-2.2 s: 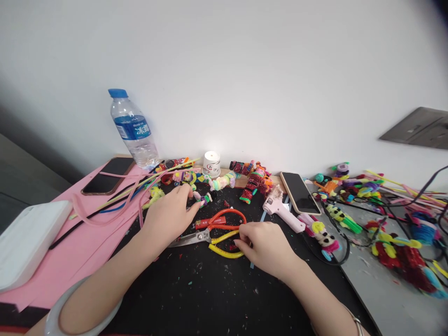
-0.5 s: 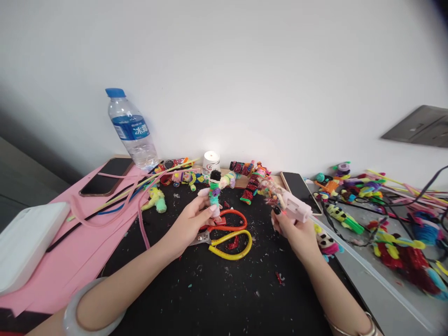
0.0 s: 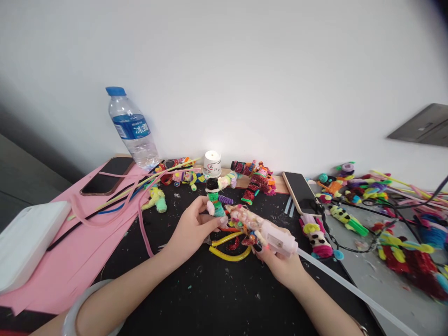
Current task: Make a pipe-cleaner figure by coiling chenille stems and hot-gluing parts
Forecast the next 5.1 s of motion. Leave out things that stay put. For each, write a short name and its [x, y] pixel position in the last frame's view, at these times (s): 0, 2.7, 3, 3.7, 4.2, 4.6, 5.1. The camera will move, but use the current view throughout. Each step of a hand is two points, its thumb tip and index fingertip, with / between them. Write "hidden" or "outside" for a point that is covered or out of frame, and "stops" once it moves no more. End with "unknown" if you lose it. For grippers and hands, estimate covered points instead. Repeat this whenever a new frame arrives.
pink hot glue gun: hidden [264, 237] [264, 234] [267, 232] [270, 230] [270, 230] [270, 219]
left hand: [227, 218]/[214, 212] [223, 224]/[218, 216] [216, 224]/[212, 223] [228, 223]/[218, 220] [229, 224]/[219, 220] [228, 224]/[219, 220] [225, 217]/[214, 214]

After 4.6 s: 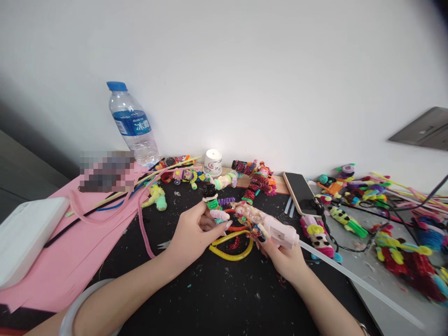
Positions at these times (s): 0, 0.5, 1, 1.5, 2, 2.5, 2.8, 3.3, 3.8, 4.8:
green and pink pipe-cleaner figure with black hat: [214, 205] [210, 204] [204, 198] [205, 195] [211, 198] [218, 204] [219, 206] stops
pink hot glue gun: [273, 230] [273, 219] [287, 201] [287, 206] [287, 206] [287, 206] [287, 206] [287, 206] [287, 206] hidden
small red tinsel pipe-cleaner piece: [234, 244] [234, 244] [234, 244] [234, 244] [242, 241] [243, 189] [232, 196] [226, 202] [225, 204] [224, 200]
left hand: [229, 223]/[219, 219] [226, 216]/[215, 213] [220, 207]/[209, 206] [216, 205]/[208, 206] [222, 208]/[217, 209] [228, 214]/[222, 216] [228, 218]/[224, 218] stops
right hand: [258, 235]/[260, 245] [263, 223]/[261, 218] [289, 212]/[295, 205] [258, 226]/[251, 224] [250, 237]/[242, 240] [252, 194]/[245, 191] [240, 198]/[235, 200] [236, 205]/[237, 219] [237, 207]/[237, 220] [239, 195]/[228, 197]

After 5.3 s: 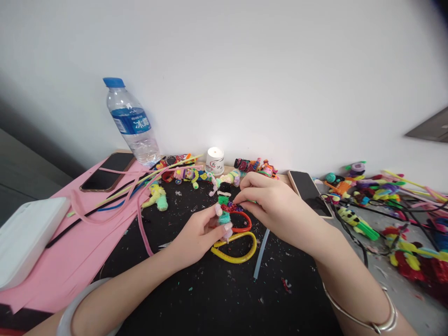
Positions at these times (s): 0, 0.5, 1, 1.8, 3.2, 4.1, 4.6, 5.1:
green and pink pipe-cleaner figure with black hat: [225, 213] [228, 221] [230, 223] [229, 223] [217, 202] [216, 200] [204, 182] [197, 191]
small red tinsel pipe-cleaner piece: [230, 207] [235, 214] [237, 216] [235, 216] [229, 207] [226, 203] [203, 180] [197, 186]
left hand: [233, 224]/[228, 224] [235, 234]/[231, 234] [234, 238]/[230, 243] [234, 238]/[229, 242] [226, 220]/[222, 212] [224, 217]/[221, 211] [210, 194]/[205, 182] [198, 204]/[195, 199]
right hand: [243, 200]/[235, 206] [247, 208]/[241, 215] [249, 208]/[244, 217] [250, 207]/[244, 218] [244, 198]/[238, 206] [236, 202]/[230, 207] [281, 173]/[273, 176] [308, 174]/[299, 184]

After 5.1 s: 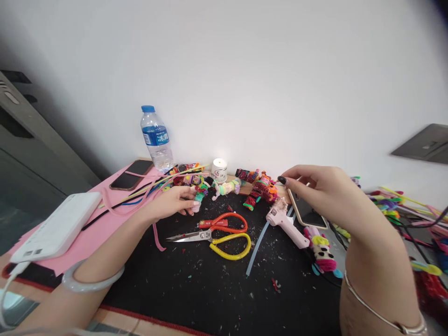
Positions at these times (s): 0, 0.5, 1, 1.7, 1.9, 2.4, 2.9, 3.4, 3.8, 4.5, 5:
green and pink pipe-cleaner figure with black hat: [202, 192] [200, 202] stops
black pipe cleaner: [115, 205] [115, 205] [115, 205] [115, 205] [141, 191] [137, 194] [161, 180] [186, 164] [209, 177] [240, 176] [231, 194]
bunch of pink, yellow and blue pipe cleaners: [147, 189] [147, 189] [147, 189] [147, 189] [153, 185] [154, 185] [154, 185] [153, 184] [158, 184] stops
left hand: [202, 203]/[200, 200] [199, 211]/[196, 207] [192, 200]/[190, 198] [157, 173]/[161, 169] [158, 177]/[158, 175] [161, 169]/[160, 171] unknown
right hand: [287, 180]/[282, 189] [295, 181]/[288, 189] [280, 196]/[279, 203] [277, 188]/[275, 195] [277, 188]/[274, 196] [276, 188]/[273, 196] [276, 188]/[273, 196] [244, 187]/[242, 163] [256, 180]/[252, 191] [291, 173]/[288, 181] [277, 194]/[281, 203]

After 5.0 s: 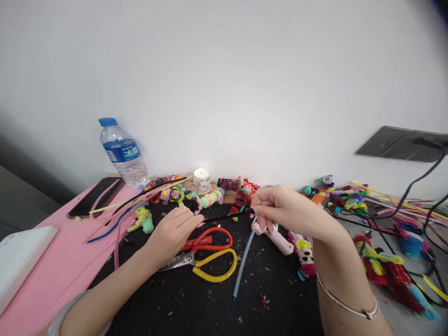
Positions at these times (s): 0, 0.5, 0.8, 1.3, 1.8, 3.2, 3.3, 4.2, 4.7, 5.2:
black pipe cleaner: [205, 219] [194, 223] [163, 207] [150, 208] [145, 210] [200, 245] [200, 246] [204, 249] stops
red lighter: [198, 242] [198, 242] [198, 242] [184, 246] [190, 220] [251, 242] [252, 242] [250, 239] stops
left hand: [196, 222]/[203, 222] [195, 224]/[199, 223] [179, 207]/[182, 207] [174, 205]/[179, 202] [174, 204]/[178, 202] [204, 245]/[204, 249] [203, 245]/[205, 247] [205, 251]/[209, 250] stops
right hand: [256, 210]/[260, 220] [224, 212]/[227, 219] [207, 228]/[203, 228] [184, 250]/[189, 239] [190, 226]/[190, 220] [253, 226]/[247, 250] [254, 226]/[247, 250] [248, 229]/[245, 250] [250, 224]/[246, 249] [248, 227]/[246, 250]

